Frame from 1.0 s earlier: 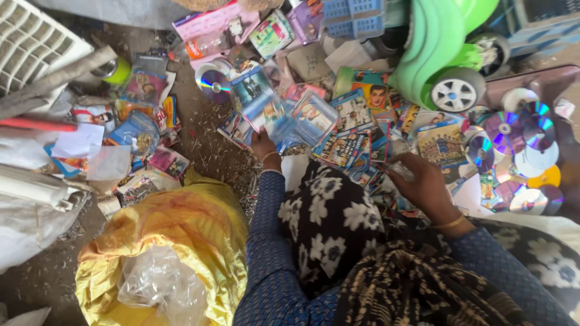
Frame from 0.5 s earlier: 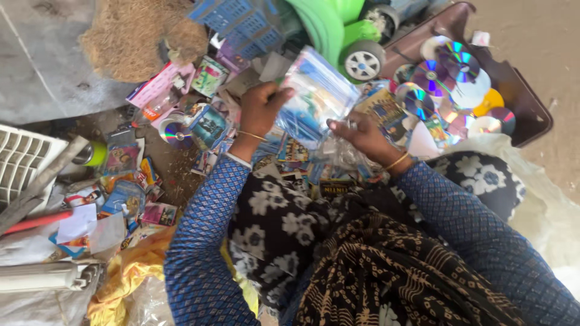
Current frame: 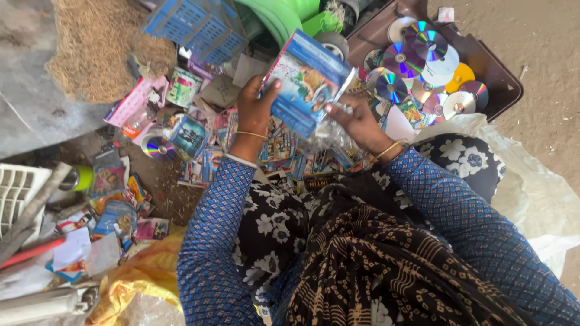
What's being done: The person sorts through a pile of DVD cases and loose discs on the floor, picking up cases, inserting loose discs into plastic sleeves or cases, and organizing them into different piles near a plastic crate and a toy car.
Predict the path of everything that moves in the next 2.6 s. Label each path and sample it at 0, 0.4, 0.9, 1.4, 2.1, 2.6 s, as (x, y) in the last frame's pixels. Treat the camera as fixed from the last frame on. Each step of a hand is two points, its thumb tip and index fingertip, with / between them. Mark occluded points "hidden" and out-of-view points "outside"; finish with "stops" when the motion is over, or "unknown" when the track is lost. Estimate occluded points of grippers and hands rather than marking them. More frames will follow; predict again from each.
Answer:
DVD sleeve with colorful printed cover: (306, 83) (310, 79) (310, 91) (301, 128) (302, 124) (319, 102)
crumpled clear plastic wrappers: (331, 136) (335, 137) (340, 145) (347, 148) (346, 148) (356, 85)
left hand: (280, 83)/(280, 81) (287, 90)/(275, 71) (290, 91)/(288, 90) (298, 100)/(290, 101) (299, 103)/(296, 94) (300, 98)/(296, 90)
right hand: (327, 110)/(321, 111) (329, 111)/(327, 111) (328, 112)/(335, 114) (323, 130)/(321, 114) (327, 131)/(330, 119) (345, 106)/(348, 101)

